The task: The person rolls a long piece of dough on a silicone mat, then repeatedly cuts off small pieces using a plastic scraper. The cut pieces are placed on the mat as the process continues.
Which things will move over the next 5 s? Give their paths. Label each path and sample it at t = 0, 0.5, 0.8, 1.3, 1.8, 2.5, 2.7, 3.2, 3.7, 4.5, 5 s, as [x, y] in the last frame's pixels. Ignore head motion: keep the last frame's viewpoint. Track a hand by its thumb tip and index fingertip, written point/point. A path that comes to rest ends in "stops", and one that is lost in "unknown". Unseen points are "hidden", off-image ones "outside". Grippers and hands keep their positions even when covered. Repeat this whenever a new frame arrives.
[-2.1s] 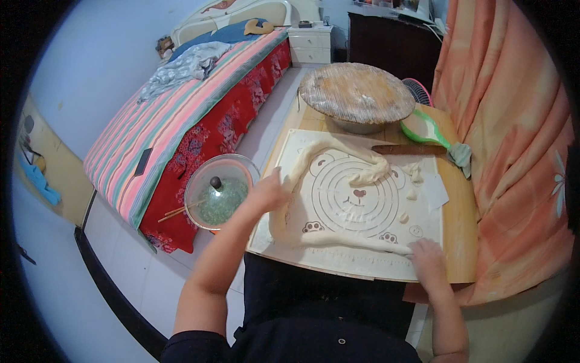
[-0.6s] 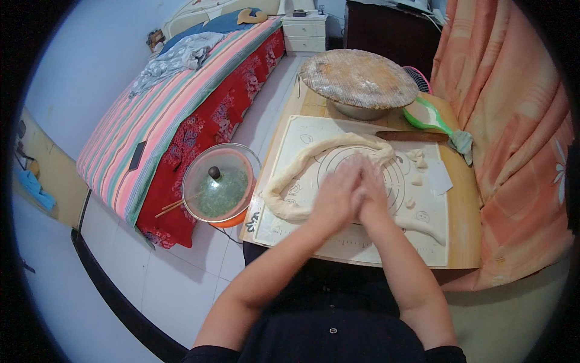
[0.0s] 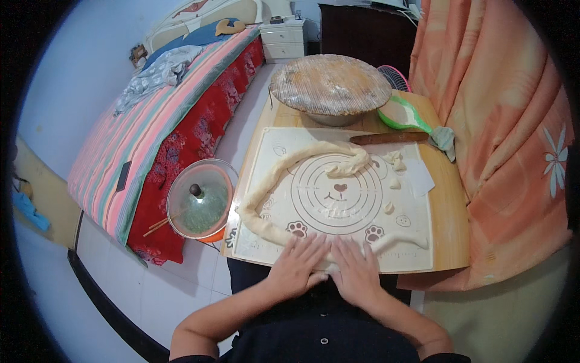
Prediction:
long dough rope: [250, 218] [247, 218] [250, 219] [250, 218] [251, 217] [247, 216] [250, 208] [243, 219] [258, 207] [258, 208] [244, 222]
left hand: [327, 274]/[327, 242] [340, 193]/[332, 169] [342, 259]/[336, 226] [329, 260]/[334, 230] [334, 259]/[336, 231] [331, 213]/[325, 185] [281, 229]/[279, 200] [258, 242]/[259, 225] [323, 169]/[328, 146] [278, 252]/[290, 225] [295, 236]/[292, 210]
right hand: [333, 267]/[335, 242] [344, 193]/[349, 171] [337, 249]/[339, 224] [368, 264]/[378, 237] [367, 267]/[376, 239] [379, 229]/[392, 202] [365, 235]/[375, 206] [307, 242]/[302, 228] [319, 253]/[309, 239] [316, 250]/[315, 234] [300, 231]/[306, 208]

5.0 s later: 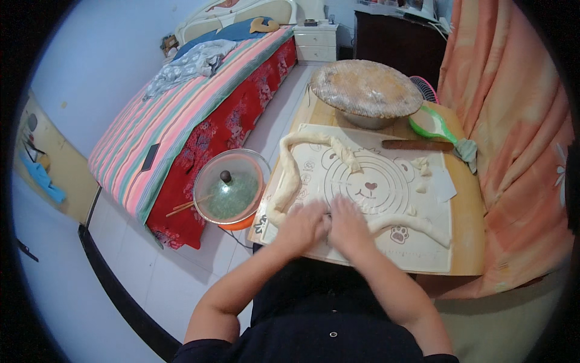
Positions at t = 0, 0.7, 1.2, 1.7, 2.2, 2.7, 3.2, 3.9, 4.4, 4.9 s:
left hand: [323, 229]/[323, 204] [319, 233]/[319, 205] [345, 240]/[347, 213] [324, 221]/[333, 206] [355, 216]/[361, 189] [399, 233]/[392, 201] [396, 228]/[396, 202] [376, 276]/[386, 244] [410, 211]/[404, 189] [412, 230]/[406, 204]
right hand: [329, 224]/[337, 203] [328, 236]/[336, 210] [357, 240]/[366, 215] [352, 231]/[357, 210] [382, 225]/[394, 202] [393, 237]/[404, 216] [402, 229]/[414, 209] [392, 277]/[402, 249] [415, 205]/[425, 184] [412, 229]/[419, 207]

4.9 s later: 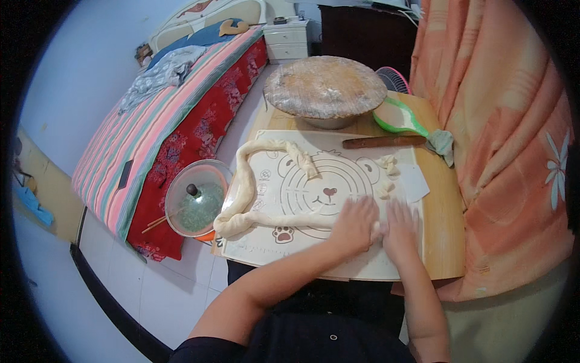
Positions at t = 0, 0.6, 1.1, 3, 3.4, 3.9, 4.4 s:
long dough rope: [227, 222] [228, 220] [241, 227] stops
left hand: [382, 234]/[374, 207] [300, 219]/[299, 199] [323, 222]/[326, 208] [290, 241]/[287, 215] [313, 238]/[311, 215] [328, 219]/[320, 194] [331, 208]/[319, 186]
right hand: [383, 232]/[390, 209] [365, 233]/[368, 209] [405, 223]/[407, 207] [325, 238]/[333, 214] [327, 254]/[331, 231] [333, 220]/[337, 198] [335, 208]/[342, 187]

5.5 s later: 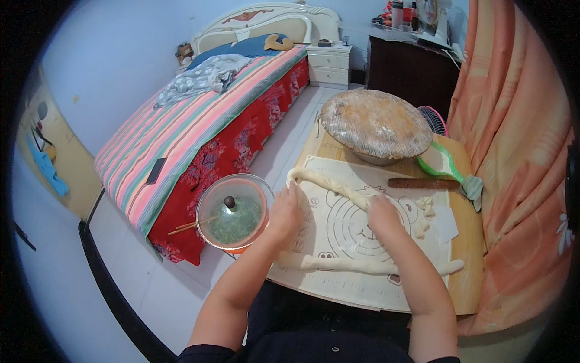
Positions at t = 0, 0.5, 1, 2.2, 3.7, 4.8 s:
long dough rope: [286, 258] [317, 237] [311, 222] [275, 224] [272, 233] [275, 237]
left hand: [300, 206]/[291, 182] [339, 201]/[348, 184] [354, 247]/[358, 212] [268, 246]/[273, 235] [372, 292]/[386, 267] [409, 241]/[403, 220]
right hand: [373, 211]/[373, 205] [389, 234]/[400, 218] [378, 217]/[391, 206] [353, 276]/[356, 255] [393, 299]/[397, 280] [415, 259]/[393, 242]

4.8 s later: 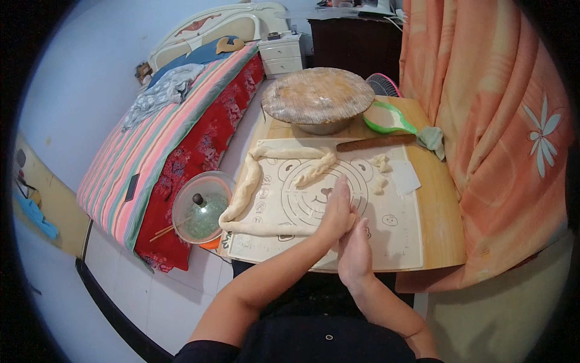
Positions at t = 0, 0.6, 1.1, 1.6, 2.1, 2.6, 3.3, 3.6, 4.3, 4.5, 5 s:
left hand: [359, 197]/[351, 179] [395, 209]/[391, 189] [333, 264]/[336, 234] [307, 239]/[303, 213] [335, 246]/[332, 221] [354, 224]/[351, 201] [349, 263]/[352, 235] [347, 214]/[344, 192] [353, 200]/[357, 184] [348, 162]/[351, 143] [369, 238]/[377, 220]
right hand: [369, 214]/[346, 203] [438, 204]/[429, 195] [356, 268]/[365, 241] [331, 232]/[336, 207] [352, 233]/[359, 212] [359, 226]/[364, 206] [350, 269]/[355, 245] [365, 214]/[372, 194] [373, 240]/[375, 221] [378, 243]/[381, 225] [398, 182]/[411, 164]

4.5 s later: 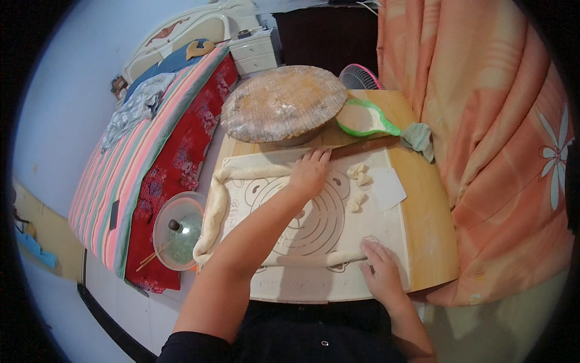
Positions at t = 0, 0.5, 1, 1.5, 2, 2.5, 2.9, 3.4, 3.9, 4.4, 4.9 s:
white plastic dough scraper: [389, 190] [389, 190] [382, 196] [379, 191] [386, 199] [394, 198] [372, 240] [359, 241] [356, 236] [349, 233] [341, 218]
left hand: [323, 172]/[326, 150] [350, 260]/[358, 240] [349, 255]/[348, 242] [349, 255]/[347, 242] [355, 246]/[353, 234] [355, 245]/[352, 233] [351, 255]/[351, 239] [350, 256]/[350, 240] [343, 239]/[342, 225] [343, 242]/[343, 233] [345, 246]/[345, 236]
right hand: [360, 265]/[363, 245] [382, 189]/[397, 167] [377, 192]/[403, 173] [371, 198]/[399, 175] [382, 201]/[404, 176] [391, 198]/[410, 161] [379, 232]/[384, 226] [366, 235]/[372, 233] [367, 229]/[374, 226] [362, 228]/[370, 224] [351, 213]/[359, 210]

